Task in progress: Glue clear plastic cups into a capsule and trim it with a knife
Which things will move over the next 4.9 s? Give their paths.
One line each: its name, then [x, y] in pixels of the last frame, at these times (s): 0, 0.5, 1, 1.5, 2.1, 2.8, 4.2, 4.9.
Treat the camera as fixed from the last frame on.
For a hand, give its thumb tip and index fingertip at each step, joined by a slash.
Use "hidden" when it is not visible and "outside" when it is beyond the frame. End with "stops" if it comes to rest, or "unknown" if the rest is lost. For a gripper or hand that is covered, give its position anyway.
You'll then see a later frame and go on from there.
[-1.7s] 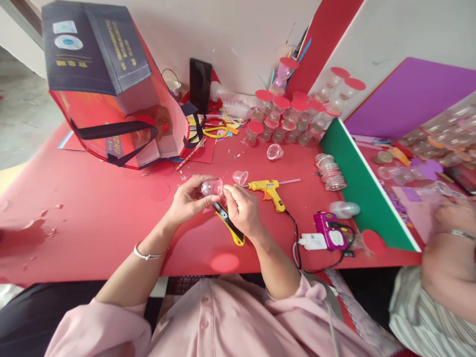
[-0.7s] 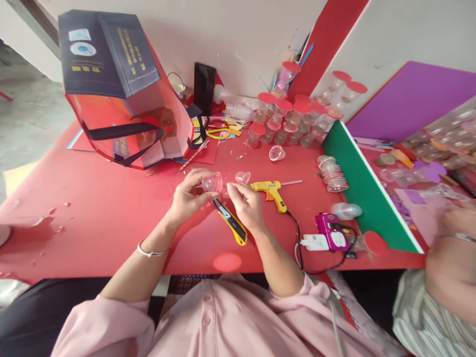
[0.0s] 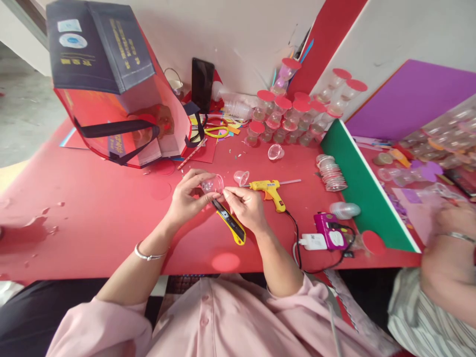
left hand: [220, 196]/[216, 177] [221, 198]/[217, 180] [220, 197]/[218, 179] [222, 199]/[214, 180] [221, 202]/[215, 181] [208, 192]/[208, 175] [218, 195]/[216, 180] [219, 198]/[217, 182]

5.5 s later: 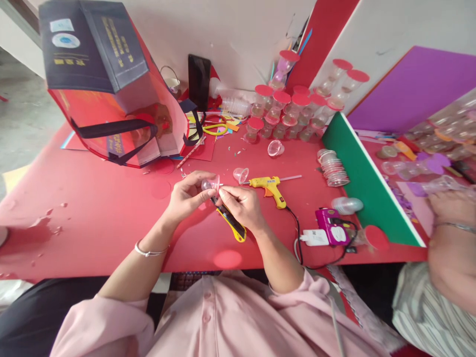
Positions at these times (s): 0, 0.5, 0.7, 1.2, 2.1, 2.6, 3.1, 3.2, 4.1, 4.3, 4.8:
left hand: [216, 193]/[215, 179] [209, 191]/[207, 172] [210, 188]/[207, 170] [212, 187]/[211, 173] [205, 182]/[207, 171] [208, 182]/[210, 171] [212, 185]/[211, 179] [210, 184]/[211, 179] [208, 187]/[215, 184] [210, 189]/[218, 185] [216, 196]/[213, 174]
right hand: [221, 191]/[218, 205] [225, 185]/[222, 190] [224, 186]/[221, 184] [218, 192]/[212, 191] [226, 187]/[221, 185] [219, 190]/[214, 183] [220, 192]/[215, 196] [220, 191]/[217, 195] [219, 188]/[221, 178] [223, 187]/[218, 186] [224, 186]/[220, 193]

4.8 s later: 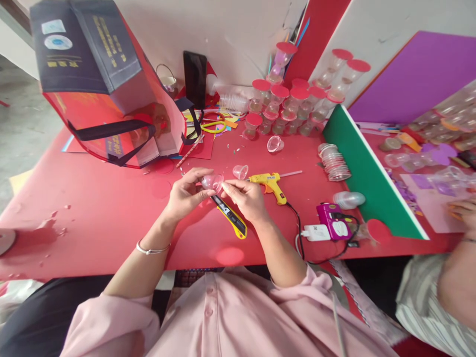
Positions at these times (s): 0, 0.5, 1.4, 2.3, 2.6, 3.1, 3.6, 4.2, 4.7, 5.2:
clear plastic cup: [213, 182] [212, 181] [210, 179] [205, 180] [204, 179] [196, 172] [207, 180] [190, 171] [164, 160] [223, 187]
yellow and black utility knife: [231, 216] [231, 216] [231, 216] [231, 216] [231, 216] [231, 216] [231, 216] [227, 217] [228, 211] [261, 209]
left hand: [215, 194]/[212, 173] [215, 194]/[210, 173] [215, 189]/[210, 173] [205, 190]/[203, 175] [199, 187]/[200, 173] [198, 181]/[195, 165] [207, 189]/[205, 174] [182, 176]/[184, 160] [161, 163]/[165, 154] [226, 197]/[228, 181]
right hand: [222, 184]/[219, 191] [223, 185]/[219, 196] [221, 187]/[215, 195] [226, 185]/[220, 185] [231, 180]/[226, 181] [223, 182]/[221, 181] [219, 189]/[216, 191] [220, 192]/[219, 188] [223, 200]/[220, 205] [250, 210]/[249, 204]

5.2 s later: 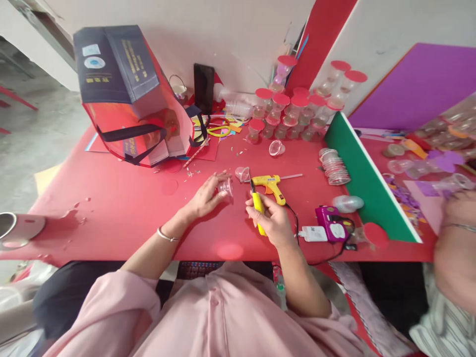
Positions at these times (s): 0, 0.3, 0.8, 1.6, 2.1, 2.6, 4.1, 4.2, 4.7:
clear plastic cup: [225, 186] [237, 210] [195, 169] [210, 176] [217, 181] [205, 175] [215, 186] stops
yellow and black utility knife: [257, 205] [262, 208] [246, 199] [228, 193] [228, 193] [232, 198] [232, 192] [233, 192] [235, 195]
left hand: [227, 196]/[230, 181] [237, 215]/[242, 201] [192, 172]/[186, 164] [214, 183]/[210, 171] [222, 193]/[217, 177] [211, 183]/[202, 170] [219, 190]/[215, 181] stops
right hand: [249, 208]/[249, 203] [253, 207]/[250, 203] [243, 208]/[245, 193] [227, 184]/[225, 186] [222, 188]/[222, 193] [228, 210]/[231, 195] [231, 198]/[235, 187] [239, 196]/[242, 185] [262, 188]/[278, 183]

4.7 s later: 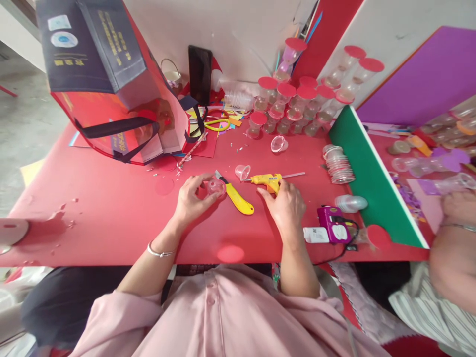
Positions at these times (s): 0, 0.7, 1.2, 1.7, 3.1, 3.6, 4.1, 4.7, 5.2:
clear plastic cup: [215, 187] [210, 200] [209, 210] [209, 211] [209, 211] [209, 211] [211, 209] [213, 189] [220, 184]
yellow and black utility knife: [236, 196] [236, 196] [226, 186] [222, 153] [228, 157] stops
red paper disc: [164, 185] [164, 185] [164, 185] [164, 180] hidden hidden [239, 203] [232, 196] [232, 196]
left hand: [217, 193]/[212, 179] [216, 202]/[214, 191] [212, 213]/[206, 193] [169, 183]/[158, 178] [176, 178]/[183, 174] unknown
right hand: [263, 188]/[279, 181] [248, 198]/[253, 189] [231, 198]/[231, 185] [214, 165]/[219, 152] [203, 188]/[204, 199] [236, 155]/[233, 138] [241, 196]/[237, 191] [264, 189]/[279, 186] [272, 189]/[278, 188]

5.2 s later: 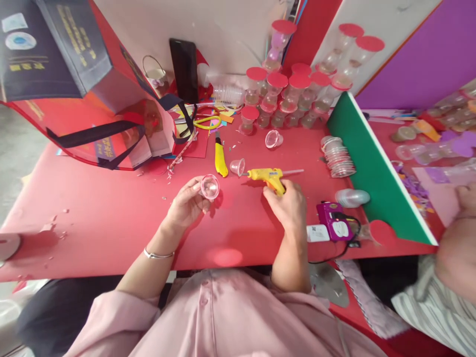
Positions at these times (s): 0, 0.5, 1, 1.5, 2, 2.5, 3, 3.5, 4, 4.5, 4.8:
yellow hot glue gun: [269, 178] [250, 173] [249, 173] [250, 173] [252, 173] [252, 173] [251, 174] [250, 176] [248, 177] stops
left hand: [201, 184]/[209, 181] [202, 183]/[211, 186] [205, 186]/[217, 191] [203, 186]/[216, 190] [202, 185]/[214, 190] [200, 183]/[211, 187] [195, 178]/[206, 185] [191, 176]/[204, 184] [191, 174]/[204, 183] stops
right hand: [267, 188]/[274, 186] [245, 182]/[259, 178] [254, 184]/[259, 180] [258, 185]/[262, 179] [262, 184]/[263, 180] [262, 184]/[262, 181] [263, 185]/[262, 178] [263, 186]/[261, 179] stops

